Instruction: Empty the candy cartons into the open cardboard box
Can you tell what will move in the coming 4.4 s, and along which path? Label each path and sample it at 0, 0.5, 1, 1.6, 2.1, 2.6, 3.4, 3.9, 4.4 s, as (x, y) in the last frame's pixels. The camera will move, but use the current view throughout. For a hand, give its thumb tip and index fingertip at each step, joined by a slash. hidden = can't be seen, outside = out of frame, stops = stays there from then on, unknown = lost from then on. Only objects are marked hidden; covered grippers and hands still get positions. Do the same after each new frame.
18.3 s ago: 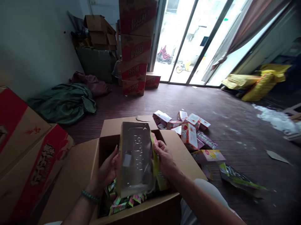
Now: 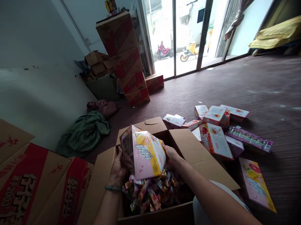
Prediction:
pink and yellow candy carton: (143, 153) (141, 150) (153, 136) (144, 157) (189, 125) hidden hidden hidden hidden
pink and yellow candy carton: (256, 184) (256, 184) (256, 184) (256, 184) (256, 184) (256, 184) (283, 180) (164, 162) (151, 180)
left hand: (124, 149)/(127, 147) (124, 149)/(126, 152) (130, 149)/(133, 152) (124, 146)/(128, 142) (158, 169)/(151, 163) (198, 195)/(208, 188) (202, 194)/(214, 192) unknown
right hand: (158, 139)/(157, 146) (163, 145)/(157, 138) (165, 153)/(169, 136) (170, 166)/(163, 154) (201, 142)/(203, 133) unknown

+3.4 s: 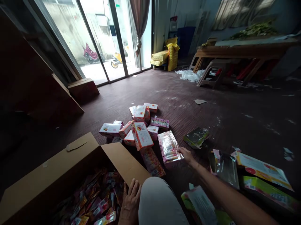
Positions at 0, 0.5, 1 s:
pink and yellow candy carton: (170, 148) outside outside
right hand: (176, 148)/(175, 149) (75, 203)/(73, 204) (43, 222)/(58, 196)

